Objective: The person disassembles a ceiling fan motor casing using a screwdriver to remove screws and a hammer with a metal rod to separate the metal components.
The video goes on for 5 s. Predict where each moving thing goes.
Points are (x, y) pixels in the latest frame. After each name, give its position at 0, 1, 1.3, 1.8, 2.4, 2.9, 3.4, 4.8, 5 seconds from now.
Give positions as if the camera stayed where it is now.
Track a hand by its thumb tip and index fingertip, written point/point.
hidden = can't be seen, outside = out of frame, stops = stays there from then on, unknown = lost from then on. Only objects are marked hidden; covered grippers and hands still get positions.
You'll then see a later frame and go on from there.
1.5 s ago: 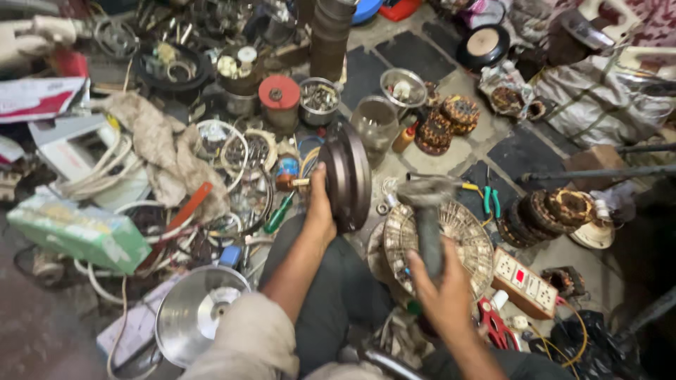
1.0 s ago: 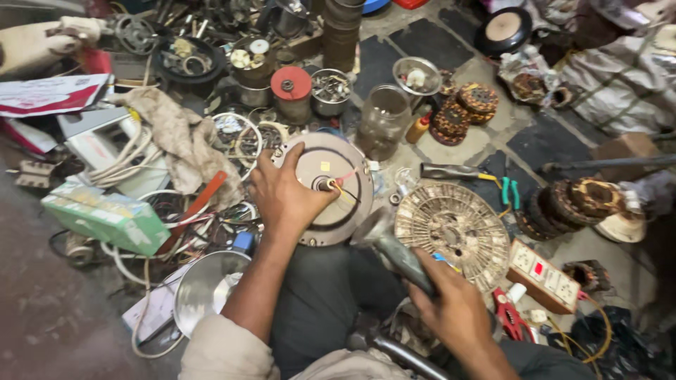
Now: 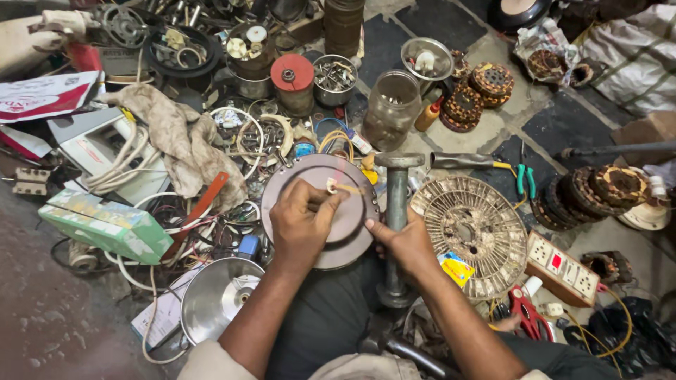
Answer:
round brown ceiling fan motor: (320, 211) (321, 210) (318, 210) (322, 214) (324, 215) (326, 217) (330, 212) (332, 208) (334, 203)
metal rod with flanged ends: (397, 227) (417, 235) (409, 246) (396, 227) (397, 234) (394, 258) (406, 249) (454, 125) (447, 114)
left hand: (341, 195)/(325, 198) (335, 202)/(329, 193) (344, 210)/(339, 199) (340, 207)/(329, 200) (349, 220)/(333, 187) (352, 209)/(327, 203) (348, 207)/(341, 189) (341, 228)/(345, 211) (339, 227)/(337, 201)
right hand: (367, 222)/(378, 220) (402, 225)/(406, 226) (404, 253)/(423, 240) (369, 217)/(378, 213) (369, 228)/(380, 218) (366, 249)/(379, 241) (386, 241)/(394, 237) (438, 136)/(443, 133) (432, 128)/(431, 118)

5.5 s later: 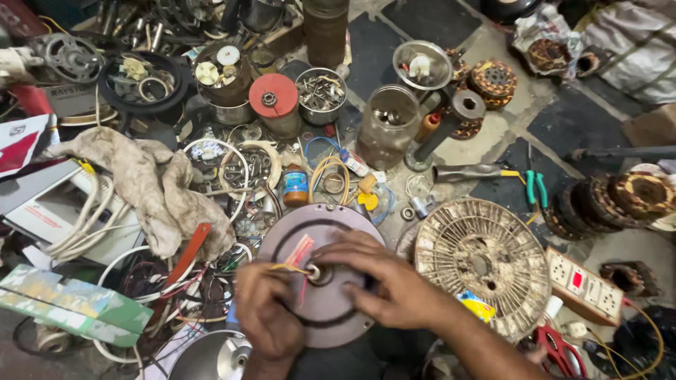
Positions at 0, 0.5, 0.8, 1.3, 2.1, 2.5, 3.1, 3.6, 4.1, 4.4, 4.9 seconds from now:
round brown ceiling fan motor: (322, 274) (325, 274) (330, 281) (414, 240) (626, 346) (561, 317) (533, 274) (485, 259) (487, 255) (481, 258) (489, 259)
left hand: (266, 294)/(286, 293) (260, 240)/(276, 230) (270, 238)/(279, 224) (411, 318)/(375, 276) outside/(606, 271) (502, 308)/(523, 317) (422, 221)/(440, 213) (445, 217)/(448, 205) (443, 220)/(446, 205) (442, 221)/(446, 206) (458, 227)/(456, 204)
right hand: (352, 292)/(319, 253) (321, 279)/(313, 259) (311, 283)/(337, 257) (495, 156)/(464, 169) outside outside (624, 219)/(576, 201) (533, 224)/(508, 213) (532, 267)/(540, 236) (505, 257)/(507, 244) (519, 283)/(539, 287)

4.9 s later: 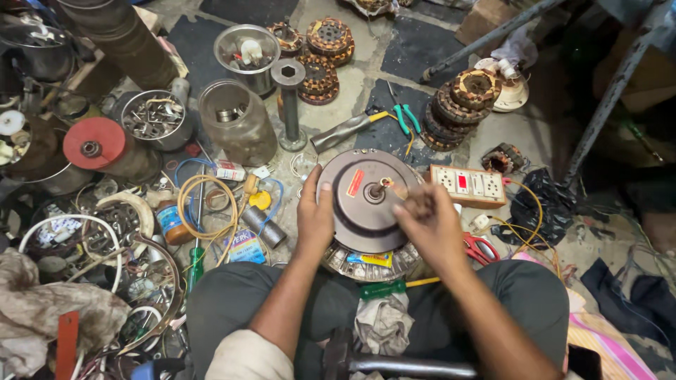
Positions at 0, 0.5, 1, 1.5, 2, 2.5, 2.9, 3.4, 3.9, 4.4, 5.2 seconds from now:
round brown ceiling fan motor: (369, 199) (367, 206) (367, 205) (363, 207) (364, 198) (370, 181) (373, 184) (366, 195) stops
screwdriver with green handle and yellow shaft: (405, 285) (405, 285) (409, 293) (444, 276) (615, 208) (629, 192) (638, 197) (586, 198) (543, 175) (520, 178) (532, 196)
left hand: (326, 185)/(320, 165) (381, 192)/(381, 177) (390, 192)/(342, 149) (390, 196)/(346, 150) (384, 183)/(341, 140) (382, 155)/(331, 149) (388, 159)/(338, 146) (380, 189)/(330, 156) (385, 186)/(344, 145) stops
right hand: (395, 210)/(412, 204) (385, 311)/(369, 289) (371, 320)/(358, 302) (452, 290)/(457, 266) outside/(655, 193) outside/(674, 176) outside outside/(665, 165) outside/(612, 134) (675, 148)/(580, 120) (651, 220)/(555, 160)

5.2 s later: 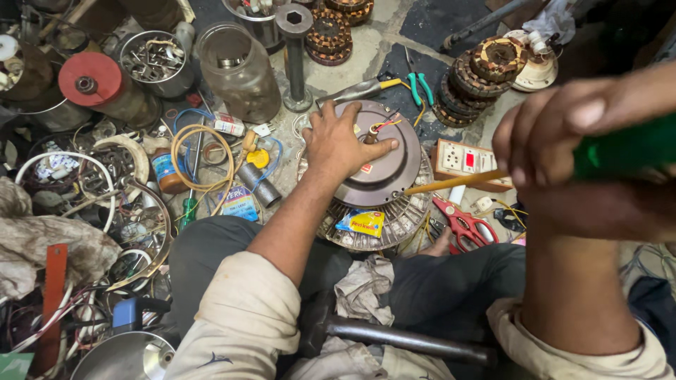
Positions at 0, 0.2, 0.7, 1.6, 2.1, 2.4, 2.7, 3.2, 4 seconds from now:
screwdriver with green handle and yellow shaft: (549, 164) (510, 146) (502, 145) (498, 162) (495, 177) (503, 176) (502, 176) (496, 173) (492, 181)
left hand: (394, 150)/(357, 105) (393, 147)/(358, 105) (393, 143)/(362, 105) (392, 148)/(365, 107) (393, 150)/(361, 107) (399, 149)/(388, 142) (386, 155)/(391, 135) (381, 153)/(382, 140) (398, 151)/(373, 142)
right hand: outside/(586, 112) outside/(577, 100) (667, 108)/(603, 102) (655, 129)/(614, 136) outside/(600, 144) outside/(582, 126) outside/(577, 128) (641, 117)/(567, 132) (627, 143)/(578, 173)

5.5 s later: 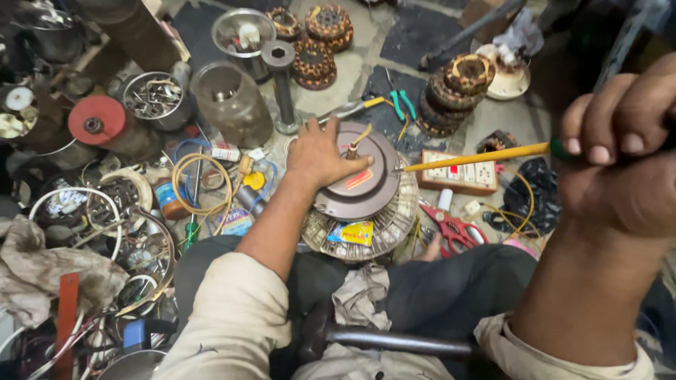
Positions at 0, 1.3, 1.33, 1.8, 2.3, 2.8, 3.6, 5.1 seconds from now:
screwdriver with green handle and yellow shaft: (547, 149) (473, 180) (471, 181) (471, 151) (420, 169) (439, 152) (454, 156) (444, 164)
left hand: (373, 165)/(332, 119) (372, 157)/(331, 119) (372, 158)/(331, 119) (374, 157)/(333, 120) (373, 159)/(334, 119) (373, 159)/(334, 118) (371, 149)/(348, 140) (363, 151)/(357, 139)
right hand: outside/(615, 143) (594, 195)/(522, 183) (596, 193)/(522, 182) (598, 123)/(514, 136) (575, 88)/(483, 122) (602, 47)/(502, 81) (602, 94)/(522, 89) (564, 65)/(511, 111)

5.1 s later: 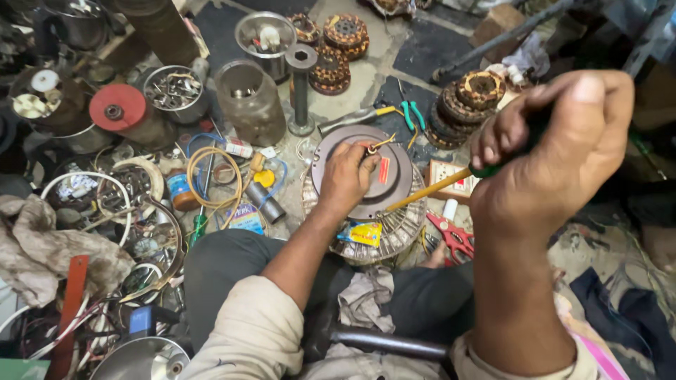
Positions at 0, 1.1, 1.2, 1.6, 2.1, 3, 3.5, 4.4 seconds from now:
screwdriver with green handle and yellow shaft: (470, 171) (461, 182) (460, 181) (463, 178) (581, 147) (492, 168) (472, 172) (465, 173)
left hand: (377, 158)/(373, 146) (383, 174)/(383, 150) (384, 171)/(380, 153) (395, 179)/(379, 131) (386, 166)/(345, 119) (380, 161)/(348, 119) (381, 161)/(349, 124) (378, 156)/(367, 147)
right hand: (591, 85)/(537, 125) (550, 115)/(519, 157) (553, 113)/(521, 154) (556, 108)/(525, 149) outside/(651, 137) (622, 152)/(555, 164) (627, 122)/(539, 149) (595, 110)/(527, 91)

